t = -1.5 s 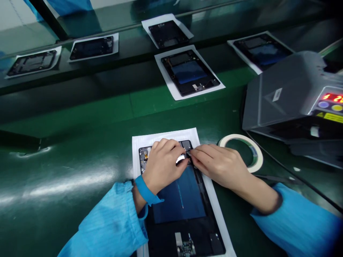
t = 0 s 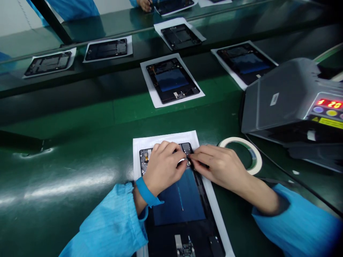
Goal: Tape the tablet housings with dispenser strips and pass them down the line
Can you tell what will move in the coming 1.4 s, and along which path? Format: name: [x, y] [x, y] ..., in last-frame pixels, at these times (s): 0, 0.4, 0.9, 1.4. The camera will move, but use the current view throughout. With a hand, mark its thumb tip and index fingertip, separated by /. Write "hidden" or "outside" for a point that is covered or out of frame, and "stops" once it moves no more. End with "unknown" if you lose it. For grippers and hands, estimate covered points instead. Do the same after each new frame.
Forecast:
right hand: [193, 159]/[190, 159] [192, 158]/[190, 159] [193, 160]/[191, 159] [204, 159]/[192, 153]

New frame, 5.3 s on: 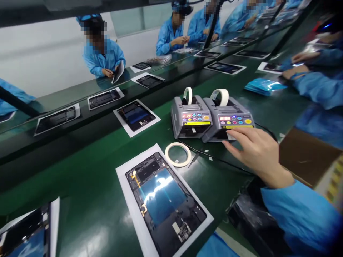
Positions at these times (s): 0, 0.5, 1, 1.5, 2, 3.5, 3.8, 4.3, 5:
small white tape strip: [194, 131] [195, 133] [162, 167] [164, 167] [166, 168] [161, 165] [161, 166] [161, 168] [165, 166]
right hand: [228, 142]/[228, 134] [199, 134]/[198, 133] [166, 168]/[165, 167] [168, 170]/[164, 166] [169, 170]/[165, 166] [164, 164]/[163, 163] [164, 164]/[164, 164] [164, 166]/[165, 169] [231, 165]/[221, 152]

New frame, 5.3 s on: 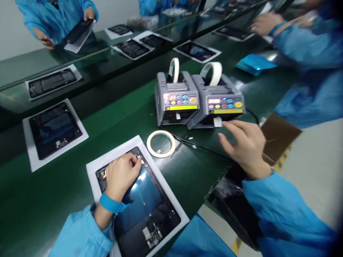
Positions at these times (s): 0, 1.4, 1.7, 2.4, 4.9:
small white tape strip: [217, 122] [108, 177] [102, 177] [104, 179] hidden
small white tape strip: [178, 116] [178, 116] hidden hidden [163, 165]
left hand: [139, 160]/[136, 165] [116, 197]/[111, 183] stops
right hand: [224, 136]/[224, 122] [113, 175]/[113, 174] [109, 174]/[109, 173] [110, 177]/[110, 175] [169, 162]/[167, 162]

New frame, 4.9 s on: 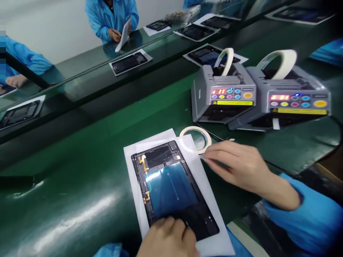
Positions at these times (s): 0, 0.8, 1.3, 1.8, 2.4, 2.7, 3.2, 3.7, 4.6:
small white tape strip: [202, 156] [181, 155] [184, 158] [184, 161] [183, 161] [178, 150] [176, 150] stops
right hand: [208, 154]/[207, 154] [185, 156]/[178, 151] [184, 159]/[178, 152] [185, 161]/[181, 155] [186, 162]/[179, 155] [184, 150]/[180, 147] [181, 151]/[179, 149] [180, 151]/[179, 149] [180, 160]/[177, 154]

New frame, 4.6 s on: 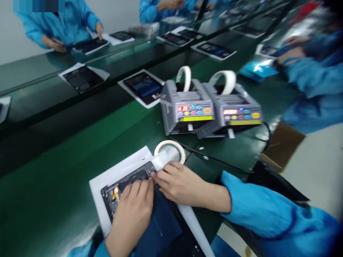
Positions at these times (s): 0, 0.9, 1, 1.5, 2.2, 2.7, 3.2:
small white tape strip: [154, 177] [157, 184] [157, 184] hidden hidden hidden hidden
small white tape strip: [231, 133] [217, 169] [182, 197] [114, 198] [113, 201] [111, 204] [110, 208]
left hand: [146, 195]/[152, 180] [124, 219]/[122, 200] [123, 222]/[120, 203] [127, 221]/[121, 202] [129, 223]/[123, 205] [126, 223]/[120, 208] [120, 233]/[117, 215]
right hand: [160, 187]/[156, 179] [228, 173]/[219, 171] [193, 199]/[185, 197] [121, 194]/[119, 192] [121, 195]/[121, 194] [123, 200]/[123, 196] [151, 198]/[142, 191]

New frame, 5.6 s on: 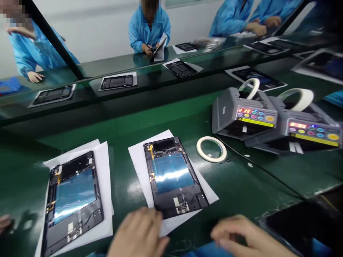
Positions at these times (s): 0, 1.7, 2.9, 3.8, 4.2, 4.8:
black tablet housing on white sheet: [174, 176] [183, 175] [185, 180] stops
small white tape strip: [244, 129] [225, 144] [194, 151] [195, 151] [194, 154] [193, 162]
left hand: [161, 234]/[159, 215] [192, 185]/[191, 187] [190, 152]/[188, 153] [191, 155]/[191, 155] [192, 154]/[191, 156] [189, 153]/[189, 155]
right hand: [216, 233]/[208, 231] [229, 145]/[227, 146] [199, 152]/[194, 150] [199, 152]/[193, 149] [197, 155]/[191, 150] [197, 161]/[189, 155]

